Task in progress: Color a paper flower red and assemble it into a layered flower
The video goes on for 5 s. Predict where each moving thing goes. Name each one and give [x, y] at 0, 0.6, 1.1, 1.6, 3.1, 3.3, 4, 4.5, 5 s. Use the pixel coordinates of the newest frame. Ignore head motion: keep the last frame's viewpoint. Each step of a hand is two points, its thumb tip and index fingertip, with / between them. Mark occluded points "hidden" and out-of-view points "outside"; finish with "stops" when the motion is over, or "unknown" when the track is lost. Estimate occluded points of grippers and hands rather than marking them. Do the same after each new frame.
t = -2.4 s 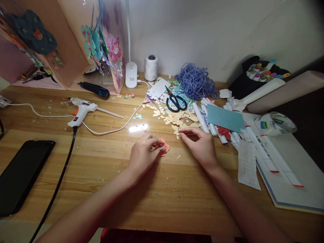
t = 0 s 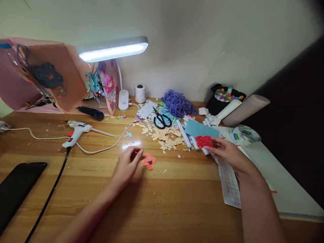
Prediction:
red patterned paper flower: [204, 142] [164, 150] [156, 152] [156, 152] [160, 157] [158, 162] [158, 165] [151, 163] [154, 163]
left hand: [144, 152]/[145, 153] [144, 155]/[144, 157] [143, 153]/[142, 155] [105, 131]/[101, 131] [148, 167]/[150, 149] [145, 154]/[151, 153] [138, 149]/[141, 160] [150, 159]/[148, 155] [149, 175]/[149, 152]
right hand: [203, 146]/[205, 140] [163, 155]/[161, 149] [156, 155]/[157, 155] [157, 155]/[156, 153] [163, 157]/[161, 150] [161, 160]/[162, 153] [159, 160]/[156, 155] [156, 165]/[155, 150] [158, 160]/[156, 156]

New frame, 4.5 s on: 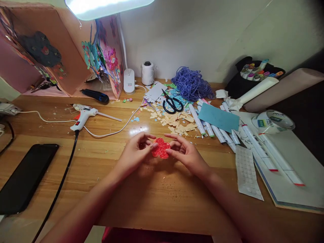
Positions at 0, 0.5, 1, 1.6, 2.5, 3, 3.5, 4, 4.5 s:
red patterned paper flower: [161, 148] [164, 149] [167, 147] [166, 144] [160, 152] [159, 152] [159, 148] stops
left hand: [160, 144]/[157, 140] [157, 160]/[158, 137] [163, 159]/[158, 146] [162, 147]/[160, 153] [154, 146]/[153, 153] [153, 147]/[151, 154] [153, 144]/[151, 151] stops
right hand: [166, 151]/[164, 136] [168, 146]/[165, 142] [171, 142]/[168, 139] [172, 143]/[174, 143] [165, 147]/[165, 145] [164, 146]/[164, 148] [164, 141]/[163, 143] [164, 141]/[164, 143] [167, 154]/[158, 148]

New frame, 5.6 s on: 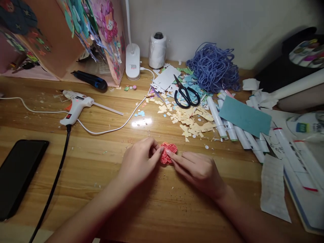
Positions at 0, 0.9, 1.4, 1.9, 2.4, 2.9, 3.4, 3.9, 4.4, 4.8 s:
orange paper flower: hidden hidden hidden hidden [170, 147] [178, 154] [178, 167] [175, 164] [179, 170] hidden
red patterned paper flower: [168, 153] [167, 155] [165, 153] [165, 150] [172, 145] [180, 152] [180, 164] [178, 163] [184, 163] [180, 155]
left hand: [161, 148]/[157, 154] [160, 146]/[156, 154] [154, 140]/[153, 150] [153, 138]/[155, 147] [158, 139]/[159, 140] [184, 173]/[182, 150] [177, 168]/[183, 165] [175, 165]/[182, 164] [175, 157]/[183, 148] [175, 155]/[186, 149]
right hand: [175, 161]/[167, 153] [173, 161]/[166, 154] [172, 162]/[166, 155] [175, 162]/[169, 153] [185, 153]/[177, 146] [189, 159]/[183, 154] [189, 163]/[181, 158] [190, 166]/[183, 156] [199, 169]/[192, 165] [191, 164]/[186, 156]

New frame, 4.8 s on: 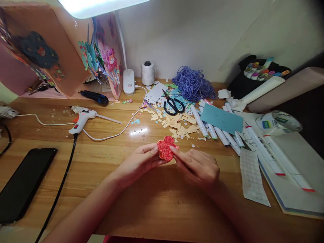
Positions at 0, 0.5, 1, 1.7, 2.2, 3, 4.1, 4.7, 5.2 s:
red patterned paper flower: [167, 148] [165, 146] [167, 149] [158, 145] [150, 139] [165, 152] [152, 125] stops
left hand: [162, 148]/[171, 144] [162, 146]/[168, 140] [160, 145]/[171, 141] [160, 143]/[164, 139] [153, 137]/[153, 134] [168, 151]/[166, 146] [155, 123]/[148, 120] [178, 144]/[170, 137] [180, 143]/[172, 137]
right hand: [177, 157]/[171, 148] [184, 155]/[176, 137] [183, 151]/[175, 140] [177, 152]/[175, 145] [176, 152]/[173, 145] [173, 148]/[174, 150] [189, 137]/[184, 140] [180, 148]/[174, 145] [184, 143]/[183, 151]

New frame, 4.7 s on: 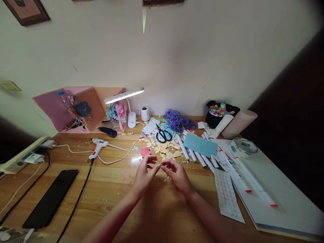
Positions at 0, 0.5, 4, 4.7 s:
left hand: [160, 163]/[157, 159] [163, 163]/[160, 159] [149, 151]/[146, 145] [194, 143]/[187, 137]
right hand: [162, 166]/[161, 165] [165, 163]/[166, 169] [183, 177]/[180, 167] [217, 197]/[229, 187]

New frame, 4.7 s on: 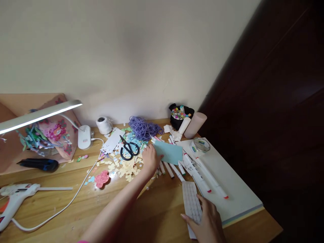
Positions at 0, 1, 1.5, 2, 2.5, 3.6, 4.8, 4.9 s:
light blue paper sheet: [168, 153] [126, 225] [126, 222] [125, 226] [125, 226] [109, 235] stops
white sheet of adhesive dots: [192, 206] [229, 182] [225, 178] stops
white marker with orange end: [212, 178] [212, 178] [213, 188] [166, 213] [168, 190] [130, 206] [132, 204] [133, 202]
left hand: [162, 154]/[155, 149] [112, 239]/[99, 216] [122, 237]/[124, 220] outside outside [129, 242]/[126, 228] stops
right hand: [188, 209]/[196, 194] [210, 171]/[213, 171] [212, 189]/[216, 191] [144, 235]/[151, 230] [145, 192]/[146, 190] [109, 209]/[116, 214] [112, 207]/[120, 212] [113, 205]/[120, 211]

